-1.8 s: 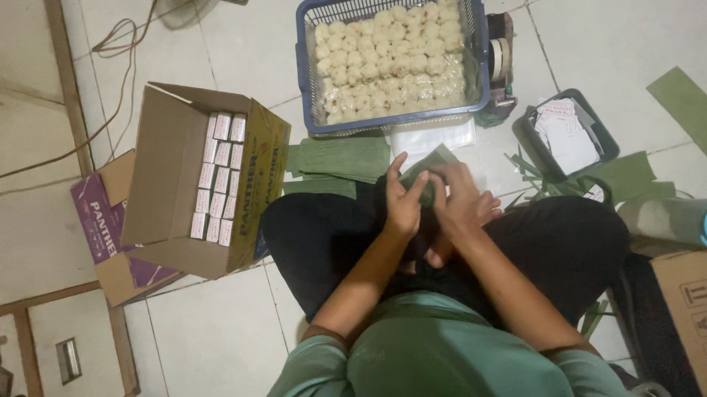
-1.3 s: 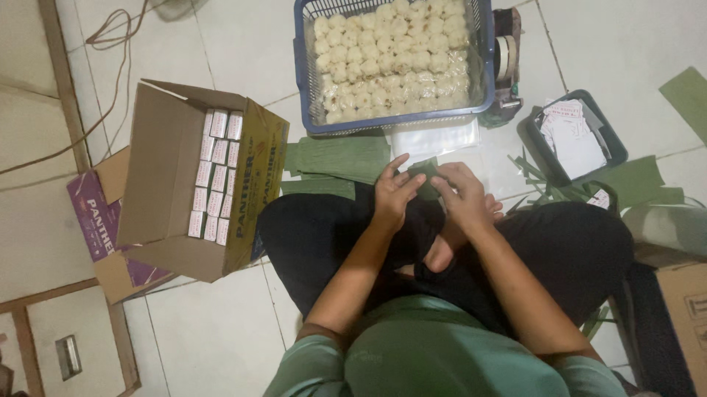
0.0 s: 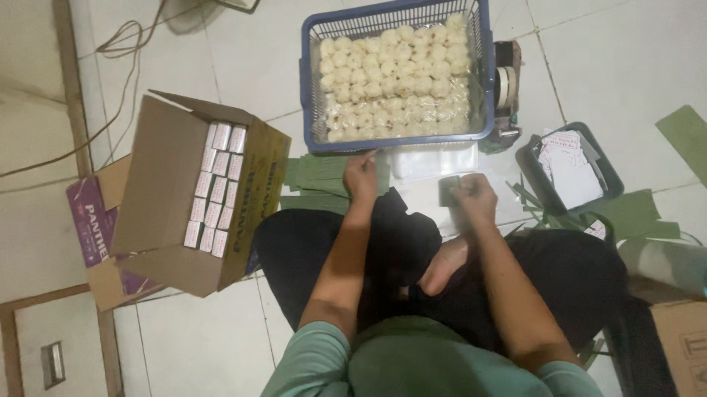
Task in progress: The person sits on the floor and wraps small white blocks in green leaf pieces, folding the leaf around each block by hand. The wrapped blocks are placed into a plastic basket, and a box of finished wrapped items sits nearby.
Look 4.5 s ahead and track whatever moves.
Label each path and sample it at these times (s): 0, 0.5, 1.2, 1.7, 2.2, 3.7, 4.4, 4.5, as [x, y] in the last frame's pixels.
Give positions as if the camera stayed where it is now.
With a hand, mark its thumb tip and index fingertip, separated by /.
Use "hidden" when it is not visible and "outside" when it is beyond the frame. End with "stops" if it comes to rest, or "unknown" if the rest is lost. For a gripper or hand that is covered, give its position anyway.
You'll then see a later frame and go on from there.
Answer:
green leaf-wrapped packet: [450, 191] [430, 215] [409, 215] [415, 230] [427, 222] [396, 225] [415, 220] [422, 222]
small clear plastic wrapper: [387, 163] [362, 193] [406, 212] [415, 230] [428, 222] hidden hidden hidden
white label with red print: hidden hidden hidden hidden [585, 169] [399, 225] [417, 210] hidden
left hand: [371, 152]/[369, 150] [352, 184]/[350, 184] [408, 215]/[404, 185] [423, 224]/[412, 203] [431, 214]/[430, 199] [405, 225]/[392, 195] [413, 210]/[413, 201] [414, 211]/[416, 206]
right hand: [449, 184]/[461, 174] [418, 213]/[416, 203] [422, 220]/[428, 206] [438, 228]/[436, 222] [564, 179]/[581, 177] [409, 231]/[413, 218] [430, 230]/[430, 204] [449, 211]/[461, 184]

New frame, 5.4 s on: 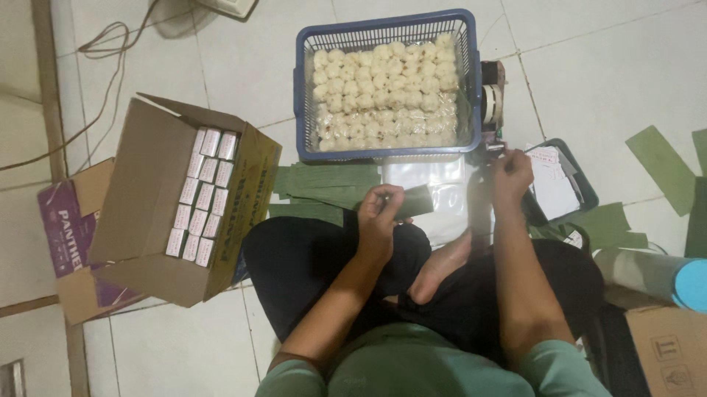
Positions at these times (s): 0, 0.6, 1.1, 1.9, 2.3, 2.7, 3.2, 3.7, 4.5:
green leaf-wrapped packet: [409, 203] [404, 206] [369, 226] [181, 120] [184, 122] [184, 121] [182, 128] stops
clear plastic sheet: hidden hidden hidden hidden hidden hidden [426, 197] [441, 211] [419, 200]
left hand: [399, 195]/[398, 191] [393, 226]/[392, 221] [365, 244]/[356, 222] [184, 128]/[169, 116] [204, 124]/[181, 113] [199, 114]/[178, 101] [406, 209]/[407, 209] [435, 231]/[436, 229] [415, 192]/[411, 195]
right hand: [498, 151]/[503, 151] [408, 214]/[418, 191] [390, 225]/[380, 208] [353, 225]/[348, 209] [380, 233]/[378, 219] [400, 221]/[401, 210] [438, 200]/[442, 196] [454, 190]/[456, 184] [428, 192]/[428, 176]

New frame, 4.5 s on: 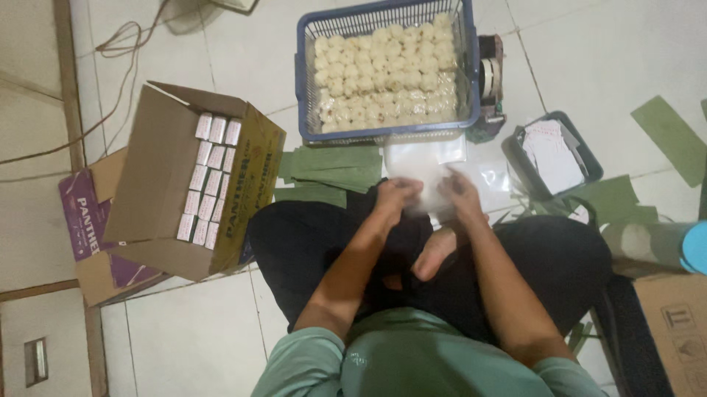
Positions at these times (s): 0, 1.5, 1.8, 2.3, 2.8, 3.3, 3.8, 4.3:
small white block: hidden hidden [445, 56] [438, 98] [405, 153] [375, 177] [377, 182] [384, 174]
clear plastic sheet: [429, 185] outside [438, 50] [434, 86] [397, 160] [390, 156] [389, 165] [401, 178]
left hand: [425, 178]/[421, 181] [437, 14]/outside [430, 88]/[437, 80] [448, 91]/[445, 89] [389, 162]/[395, 149] [366, 168]/[374, 143] [392, 189]/[389, 157] [399, 179]/[400, 164]
right hand: [437, 176]/[438, 161] [430, 180]/[419, 179] [426, 186]/[416, 180] [427, 178]/[421, 175] [406, 163]/[415, 143] [385, 201]/[382, 182] [381, 203]/[403, 166] [406, 191]/[425, 161]

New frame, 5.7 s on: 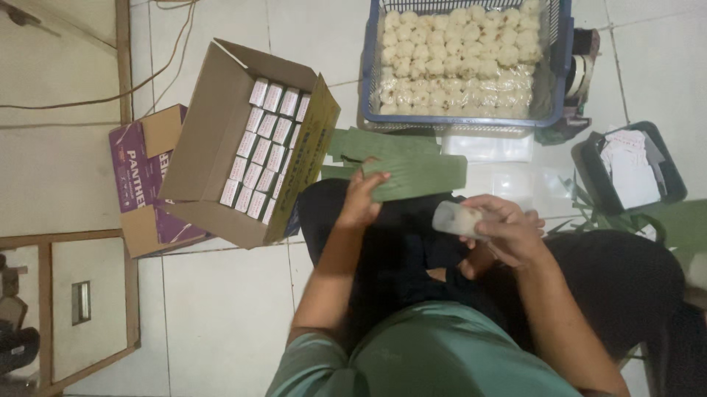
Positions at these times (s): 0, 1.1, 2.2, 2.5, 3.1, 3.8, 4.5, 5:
green leaf wrapper: [415, 175] [468, 191] [481, 185] [510, 155] [498, 144] [457, 180] [476, 191] [463, 204]
small clear plastic wrapper: hidden hidden hidden [479, 151] [459, 147] [446, 182] [470, 187] [454, 203]
left hand: [391, 190]/[388, 165] [460, 198]/[454, 170] [471, 183]/[458, 159] [463, 140]/[445, 131] [438, 132]/[436, 132] [422, 181]/[429, 173] [474, 197]/[463, 161] [454, 199]/[450, 174]
right hand: [478, 225]/[464, 204] [469, 209]/[470, 186] [484, 194]/[498, 185] [505, 152]/[520, 139] [488, 140]/[503, 125] [468, 177]/[477, 167] [485, 191]/[485, 185] [613, 163]/[633, 156]

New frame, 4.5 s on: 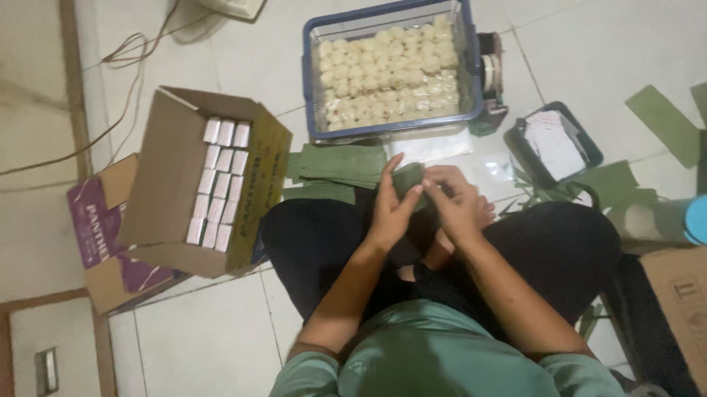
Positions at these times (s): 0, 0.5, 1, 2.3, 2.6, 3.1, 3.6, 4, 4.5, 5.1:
green leaf wrapper: [410, 182] [403, 202] [422, 192] [386, 184] [401, 181] [417, 185] [421, 171] [421, 160] [411, 171] [361, 186]
small clear plastic wrapper: [410, 182] [404, 201] [424, 190] hidden hidden hidden hidden hidden hidden hidden
white label with red print: hidden [549, 134] [551, 141] [388, 180] [401, 174] hidden hidden hidden hidden [364, 183]
left hand: [417, 191]/[401, 160] [404, 198]/[397, 176] [426, 186]/[419, 162] [394, 186]/[379, 157] [404, 184]/[400, 164] [401, 174]/[405, 175] [405, 162]/[407, 160] [414, 177]/[413, 166] [405, 186]/[400, 178] [359, 205]/[343, 179]
right hand: [424, 183]/[424, 178] [537, 144]/[551, 134] [556, 141]/[560, 137] [393, 207]/[400, 168] [418, 197]/[412, 171] [496, 105]/[497, 103] [498, 115]/[500, 114] [492, 114]/[495, 113] [424, 181]/[433, 158] [378, 194]/[368, 158]

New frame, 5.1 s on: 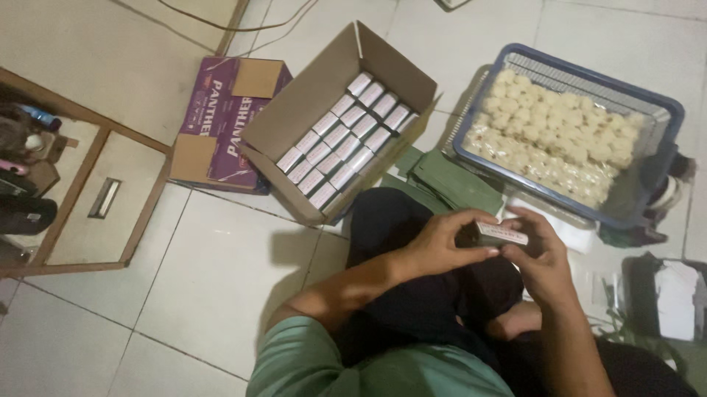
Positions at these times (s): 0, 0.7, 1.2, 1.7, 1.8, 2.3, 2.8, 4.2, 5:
green leaf wrapper: [497, 234] [376, 138] [384, 140] hidden hidden hidden hidden hidden hidden
clear plastic sheet: hidden hidden hidden hidden [545, 269] [549, 268] [544, 266] [510, 303] [512, 101]
white label with red print: [503, 233] [380, 137] hidden hidden hidden hidden hidden hidden hidden
left hand: [492, 252]/[492, 219] [387, 152]/[375, 141] [391, 155]/[388, 152] [496, 172]/[502, 158] [508, 213]/[510, 209] [535, 277]/[541, 246] [528, 247]/[535, 222] [539, 248]/[531, 250] [510, 107]/[516, 102]
right hand: [504, 249]/[513, 211] [469, 257]/[472, 243] [450, 267]/[452, 253] [597, 279]/[598, 277] [599, 282]/[602, 280] [567, 269]/[580, 252] [554, 275]/[596, 260] [532, 273]/[528, 261] [523, 274]/[501, 273]

